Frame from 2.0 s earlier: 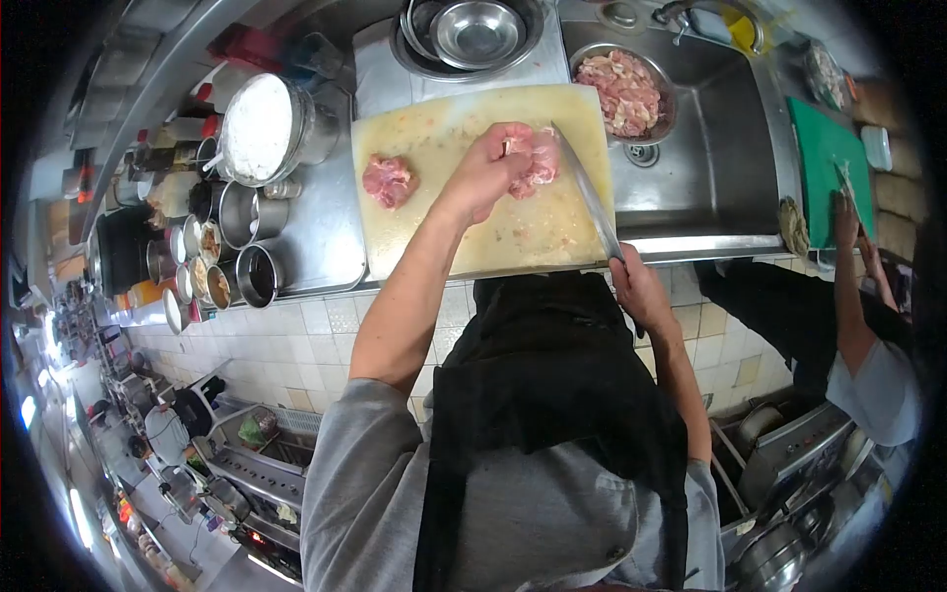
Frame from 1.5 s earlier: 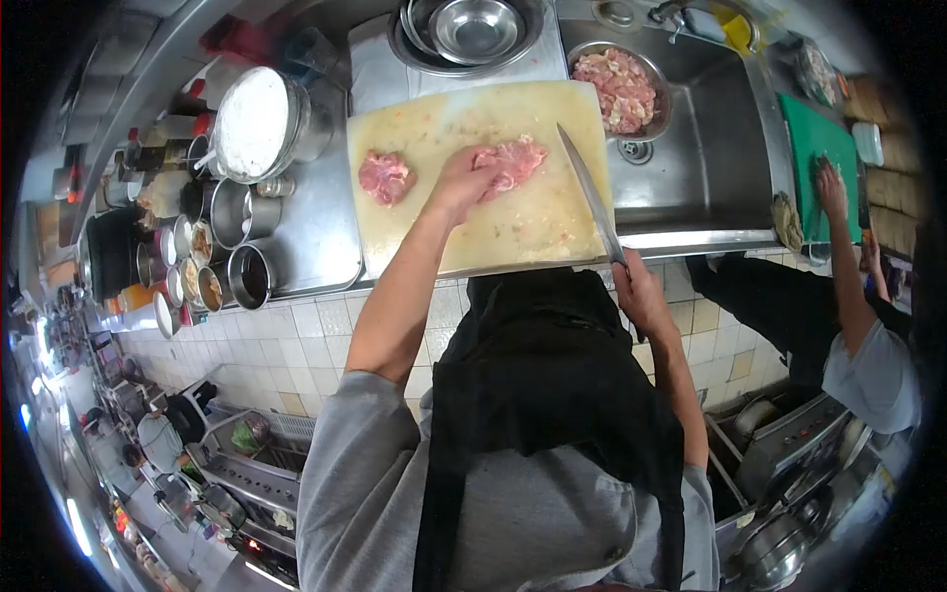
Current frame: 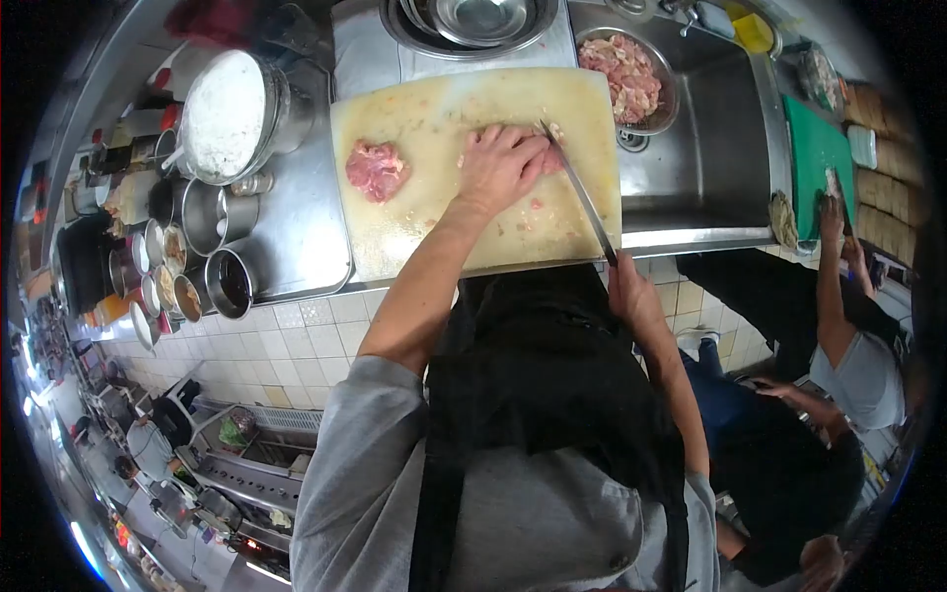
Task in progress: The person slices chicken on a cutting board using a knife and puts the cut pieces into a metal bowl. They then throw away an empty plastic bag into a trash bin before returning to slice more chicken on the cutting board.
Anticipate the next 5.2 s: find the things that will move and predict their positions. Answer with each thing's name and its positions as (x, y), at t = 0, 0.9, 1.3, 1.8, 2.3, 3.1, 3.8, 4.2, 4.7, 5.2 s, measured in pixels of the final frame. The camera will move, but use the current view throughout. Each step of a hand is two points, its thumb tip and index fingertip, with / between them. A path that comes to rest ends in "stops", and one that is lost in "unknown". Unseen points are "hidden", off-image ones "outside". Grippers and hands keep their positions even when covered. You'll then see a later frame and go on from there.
long kitchen knife: (592, 216) (580, 204) (565, 187) (586, 215) (565, 214) (579, 207) (554, 207) (571, 210) (545, 216) (559, 222)
raw chicken piece: (513, 152) (513, 153) (511, 156) (504, 161) (492, 170) (488, 164) (484, 168) (484, 173) (476, 177) (479, 181)
left hand: (539, 157)/(543, 146) (529, 156)/(530, 148) (529, 158)/(529, 154) (515, 164)/(513, 155) (512, 167)/(513, 154) (502, 167)/(500, 157) (503, 166)/(500, 157) (494, 178)/(492, 163) (495, 175)/(490, 165) (490, 181)/(483, 174)
right hand: (612, 269)/(617, 256) (602, 262)/(610, 255) (585, 242)/(590, 232) (610, 271)/(615, 265) (590, 268)/(596, 264) (598, 265)/(606, 258) (581, 259)/(586, 251) (595, 268)/(603, 262) (572, 266)/(577, 262) (592, 276)/(599, 270)

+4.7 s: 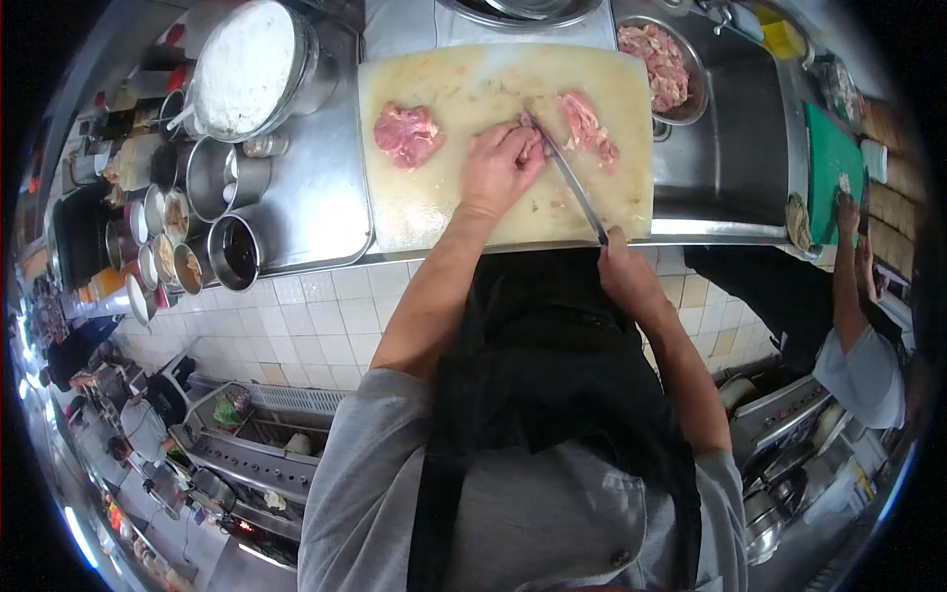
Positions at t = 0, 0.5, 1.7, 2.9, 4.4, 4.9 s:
long kitchen knife: (580, 195) (592, 202) (591, 202) (582, 197) (625, 191) (683, 192)
raw chicken piece: (516, 148) (520, 152) (529, 155) (522, 158) (588, 122) (615, 125)
left hand: (536, 148)/(531, 137) (531, 153)/(524, 146) (547, 163)/(546, 148) (534, 160)/(531, 147) (537, 158)/(535, 143) (628, 142)/(600, 77)
right hand: (605, 248)/(609, 244) (623, 260)/(630, 253) (617, 259)/(625, 256) (610, 256)/(619, 249) (644, 251)/(653, 248) (693, 244)/(700, 243)

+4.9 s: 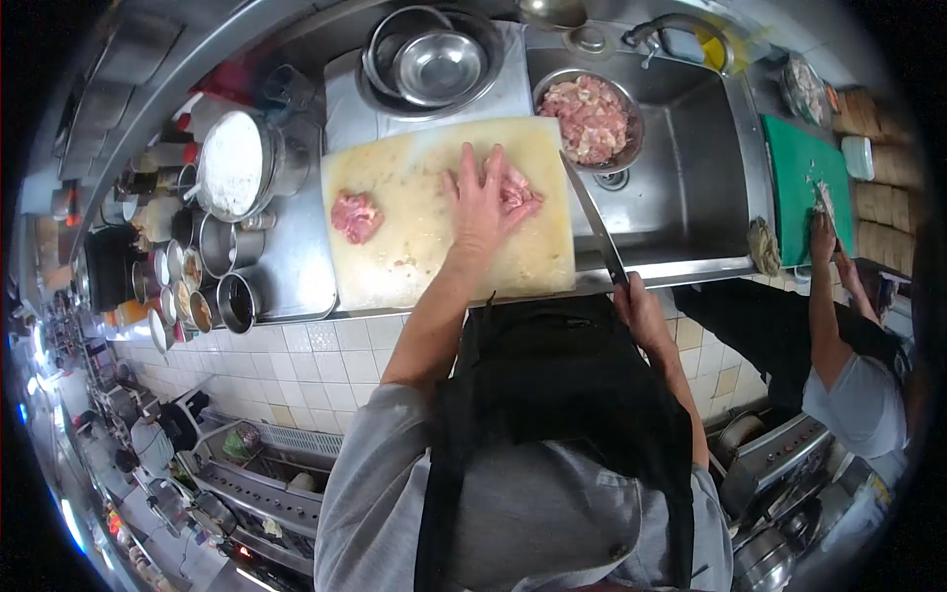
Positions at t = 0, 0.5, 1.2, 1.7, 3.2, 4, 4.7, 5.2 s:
long kitchen knife: (604, 241) (631, 234) (639, 230) (648, 241) (648, 229) (648, 230) (557, 262) (556, 267)
raw chicken piece: (513, 191) (496, 211) (592, 105) hidden hidden hidden hidden hidden
raw chicken piece: (355, 216) (355, 216) (355, 216) (355, 216) (355, 216) (395, 194) (409, 217) (408, 236)
left hand: (532, 204)/(492, 150) (514, 203)/(511, 195) (598, 74)/(593, 89) (470, 147)/(469, 142) (527, 105)/(522, 87) (391, 201)/(380, 195) (414, 235)/(397, 225) (410, 243)/(396, 235)
right hand: (617, 291)/(627, 288) (643, 280)/(647, 278) (647, 273)/(652, 273) (649, 288)/(651, 285) (648, 274)/(647, 272) (642, 275)/(641, 275) (571, 315)/(576, 305) (568, 324)/(574, 316)

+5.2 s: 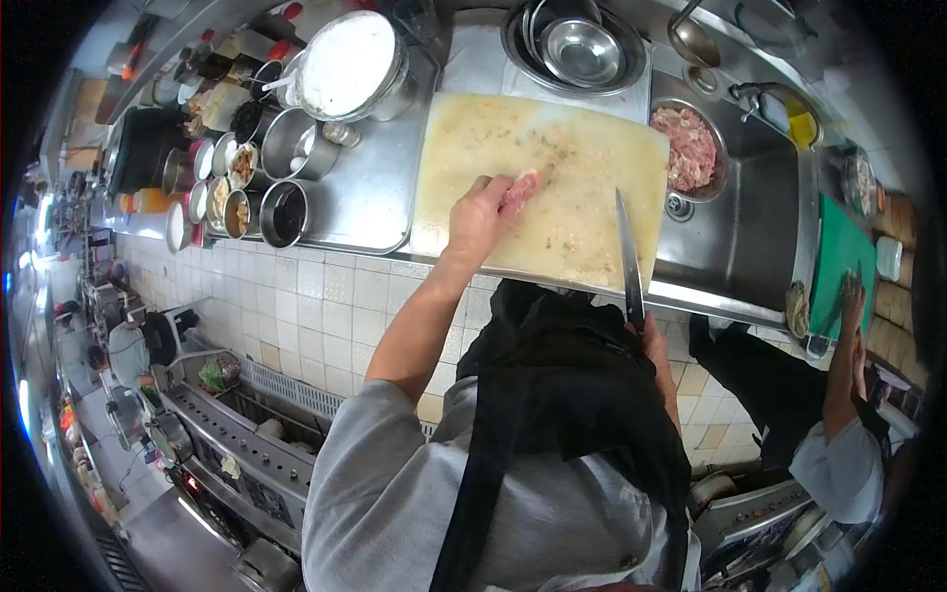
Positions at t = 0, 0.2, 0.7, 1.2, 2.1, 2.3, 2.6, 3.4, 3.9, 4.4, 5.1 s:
long kitchen knife: (630, 271) (630, 270) (629, 273) (635, 254) (635, 267) (632, 260) (616, 259) (597, 235) (585, 243) (580, 234) (614, 305)
raw chicken piece: (518, 194) (512, 193) (488, 209) (518, 191) (566, 206) (569, 202) (573, 205) (569, 203) (571, 203) (567, 189) (569, 201)
left hand: (521, 200)/(508, 188) (516, 214)/(503, 206) (505, 212)/(489, 208) (521, 190)/(522, 190) (548, 228)/(541, 218) (544, 204)/(545, 189) (570, 221)/(569, 178) (568, 218)/(567, 179) (566, 214)/(562, 174) (569, 219)/(568, 187) (563, 218)/(556, 188)
right hand: (628, 327)/(635, 321) (639, 317)/(628, 320) (656, 305)/(627, 310) (641, 302)/(639, 300) (640, 309)/(640, 312) (639, 308)/(636, 309) (625, 305)/(622, 309) (601, 274)/(602, 284) (588, 279)/(587, 290) (585, 268)/(583, 276) (626, 354)/(628, 357)

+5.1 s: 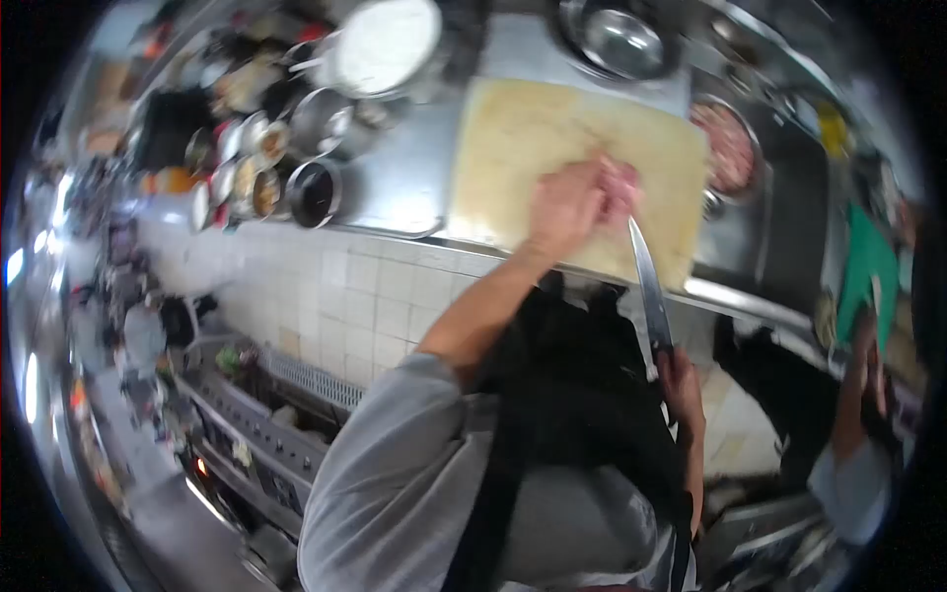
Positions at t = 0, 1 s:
long kitchen knife: (653, 303) (675, 274)
left hand: (608, 208)/(601, 178) (613, 140)/(627, 149)
right hand: (663, 354)/(664, 358) (672, 325)/(674, 322)

